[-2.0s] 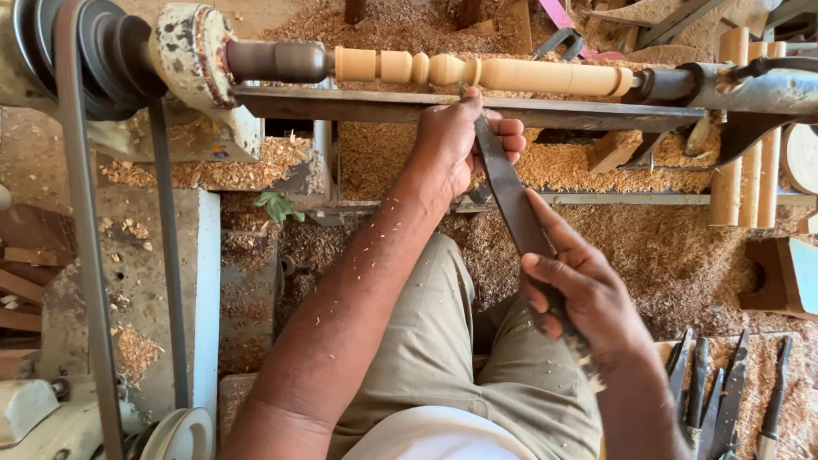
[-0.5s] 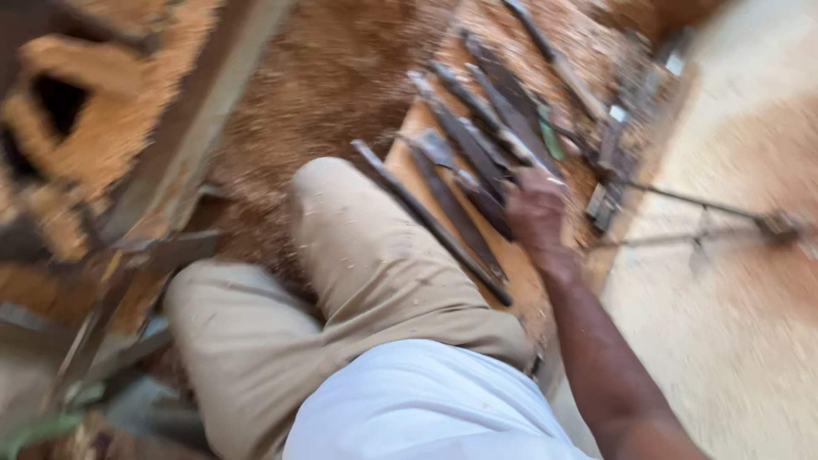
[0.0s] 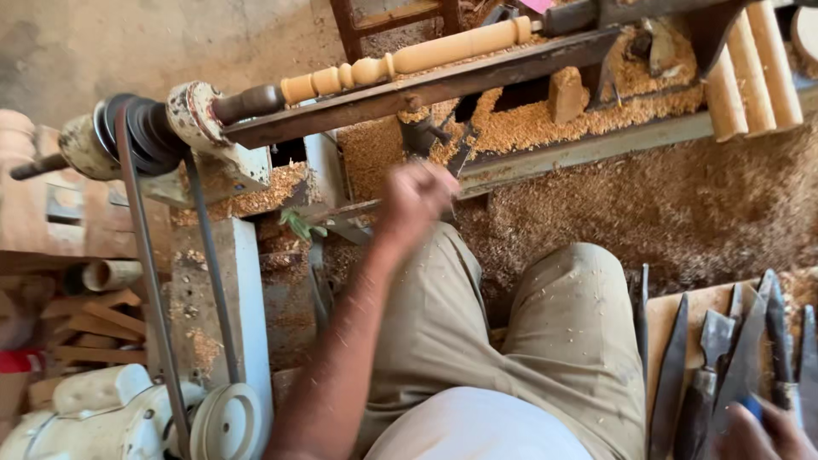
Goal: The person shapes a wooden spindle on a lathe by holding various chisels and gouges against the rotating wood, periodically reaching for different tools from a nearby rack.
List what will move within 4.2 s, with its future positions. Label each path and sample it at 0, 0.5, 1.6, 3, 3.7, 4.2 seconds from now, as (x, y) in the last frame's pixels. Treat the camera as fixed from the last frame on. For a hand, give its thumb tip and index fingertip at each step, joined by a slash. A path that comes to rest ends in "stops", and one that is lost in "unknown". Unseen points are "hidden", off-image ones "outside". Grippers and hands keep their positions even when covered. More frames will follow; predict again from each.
wide chisel with wooden handle and blue band: (745, 390) (497, 153) (494, 113) (470, 157) (514, 122) (461, 158)
left hand: (431, 178)/(433, 191) (458, 126)/(468, 146) (439, 101)/(458, 119) (449, 108)/(455, 123) (457, 99)/(469, 119) (463, 106)/(481, 122)
right hand: (746, 399)/(757, 388) (517, 181)/(508, 144) (516, 127)/(499, 106) (470, 195)/(484, 147) (537, 145)/(521, 117) (455, 160)/(478, 116)

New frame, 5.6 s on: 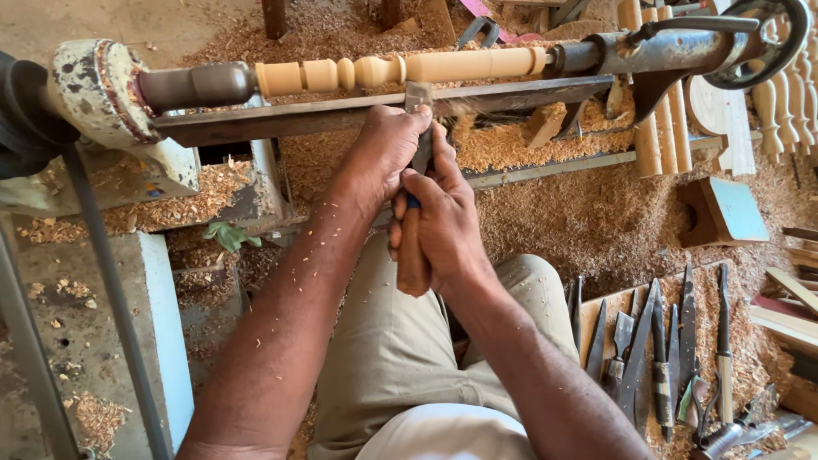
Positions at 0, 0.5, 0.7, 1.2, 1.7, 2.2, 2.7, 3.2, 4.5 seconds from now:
wide chisel with wooden handle and blue band: (415, 176) (442, 170) (447, 173) (423, 175) (398, 175) (412, 184) (393, 180) (405, 174) (386, 182)
left hand: (428, 106)/(439, 130) (437, 103)/(449, 123) (438, 104)/(453, 127) (434, 106)/(443, 129) (429, 119)/(437, 140) (403, 116)/(418, 130) (373, 107)/(392, 118) (377, 104)/(394, 116) (381, 110)/(396, 120)
right hand: (409, 180)/(439, 122) (441, 181)/(453, 121) (443, 181)/(454, 122) (417, 185)/(448, 127) (385, 178)/(431, 133) (414, 192)/(421, 137) (392, 183)/(390, 128) (403, 177)/(392, 124) (379, 184)/(395, 130)

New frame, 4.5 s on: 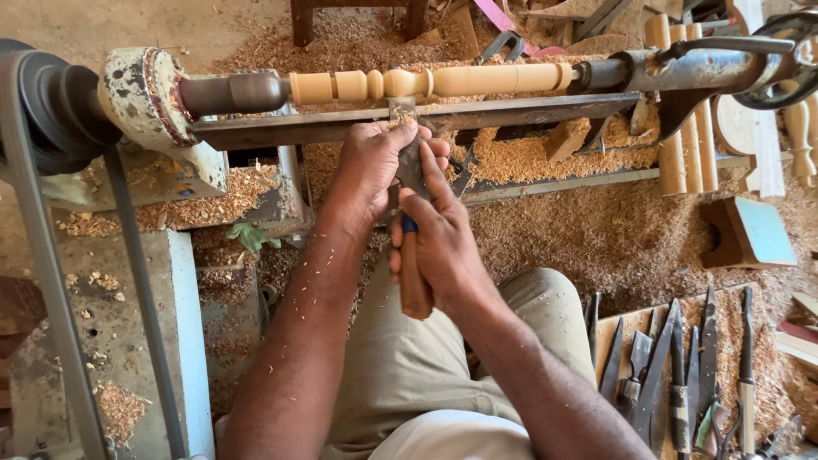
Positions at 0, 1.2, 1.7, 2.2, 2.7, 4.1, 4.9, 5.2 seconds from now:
wide chisel with wooden handle and blue band: (410, 192) (375, 196) (415, 194) (451, 187) (429, 182) (414, 177) (382, 183) (381, 184)
left hand: (410, 121)/(423, 132) (410, 143)/(403, 178) (424, 129)/(428, 162) (438, 134)/(445, 154) (402, 124)/(411, 139) (389, 113)/(401, 127) stops
right hand: (406, 195)/(423, 142) (362, 191)/(400, 149) (410, 197)/(434, 145) (454, 195)/(451, 146) (439, 184)/(424, 138) (412, 177)/(407, 130) (374, 182)/(393, 129) (374, 183)/(394, 132)

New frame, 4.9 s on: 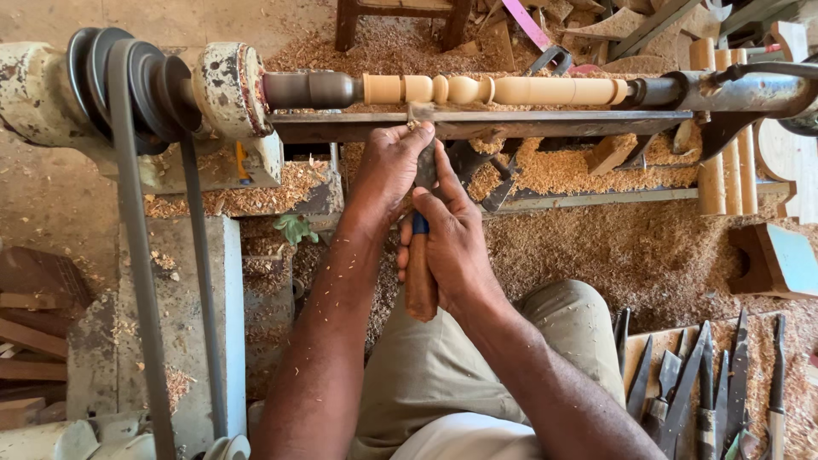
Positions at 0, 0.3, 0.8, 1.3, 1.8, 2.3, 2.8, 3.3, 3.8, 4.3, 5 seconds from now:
wide chisel with wooden handle and blue band: (423, 194) (422, 195) (423, 195) (428, 197) (425, 199) (423, 199) (431, 194) (464, 185) (496, 181) (521, 153) (486, 185)
left hand: (428, 125)/(437, 147) (429, 124)/(438, 145) (431, 125)/(439, 150) (435, 128)/(443, 152) (431, 131)/(441, 152) (429, 130)/(438, 152) (432, 124)/(441, 147) (447, 120)/(455, 140) (471, 122)/(478, 144) (474, 116)/(487, 136) (461, 122)/(469, 144)

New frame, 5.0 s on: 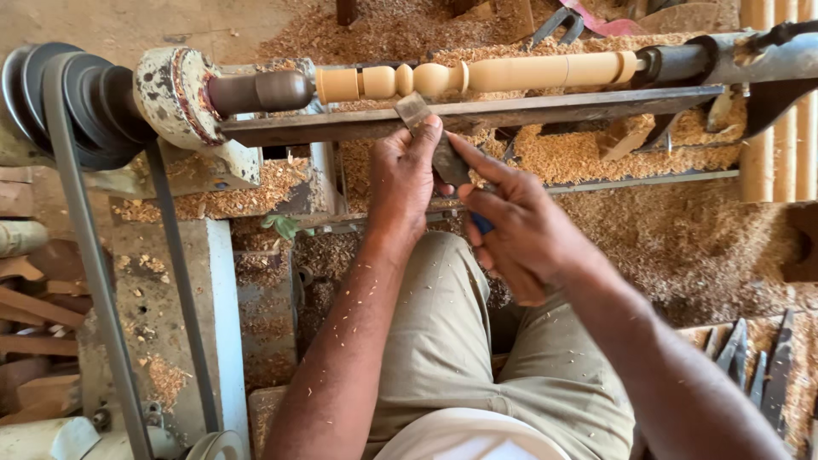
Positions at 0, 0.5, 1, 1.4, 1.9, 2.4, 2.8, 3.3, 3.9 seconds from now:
wide chisel with wooden handle and blue band: (461, 189) (367, 222) (312, 253) (295, 235) (311, 265) (354, 249) (424, 248) (529, 226) (472, 237)
left hand: (436, 117)/(448, 140) (418, 118)/(426, 140) (425, 138)/(422, 166) (406, 144)/(378, 168) (423, 152)/(403, 187) (425, 132)/(415, 179) (428, 137)/(433, 173) (465, 128)/(483, 159) (417, 126)/(428, 147)
right hand: (465, 191)/(454, 140) (409, 203)/(427, 146) (371, 209)/(423, 166) (343, 177)/(408, 159) (369, 195)/(422, 155) (399, 197)/(435, 138) (424, 205)/(435, 143) (505, 180)/(470, 137) (455, 212)/(444, 154)

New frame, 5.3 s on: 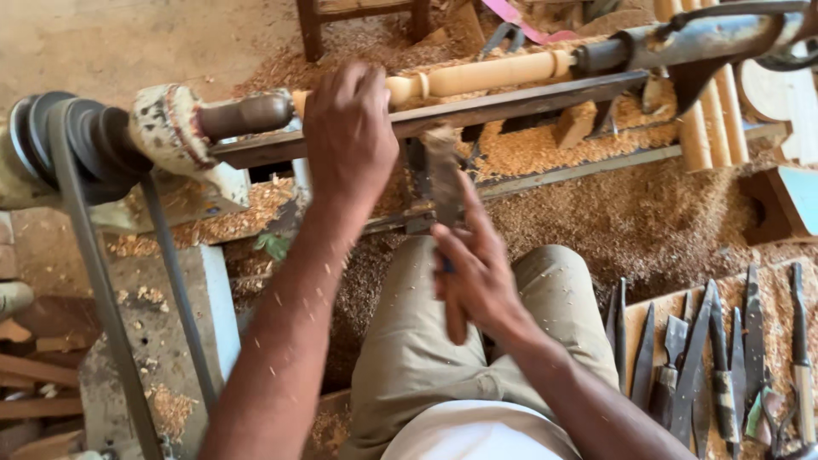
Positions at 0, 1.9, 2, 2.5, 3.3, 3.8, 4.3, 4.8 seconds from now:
wide chisel with wooden handle and blue band: (449, 227) outside outside hidden hidden hidden hidden hidden
long narrow pointed steel chisel: (621, 342) (621, 342) (621, 342) outside (579, 308) (532, 208) (547, 169) (540, 158)
right hand: (444, 236)/(472, 176) (613, 438)/(635, 431) (599, 423)/(616, 415) (591, 405)/(614, 401) (603, 339)/(596, 291) (557, 222)/(522, 190) (579, 185)/(542, 170) (587, 176)/(547, 169)

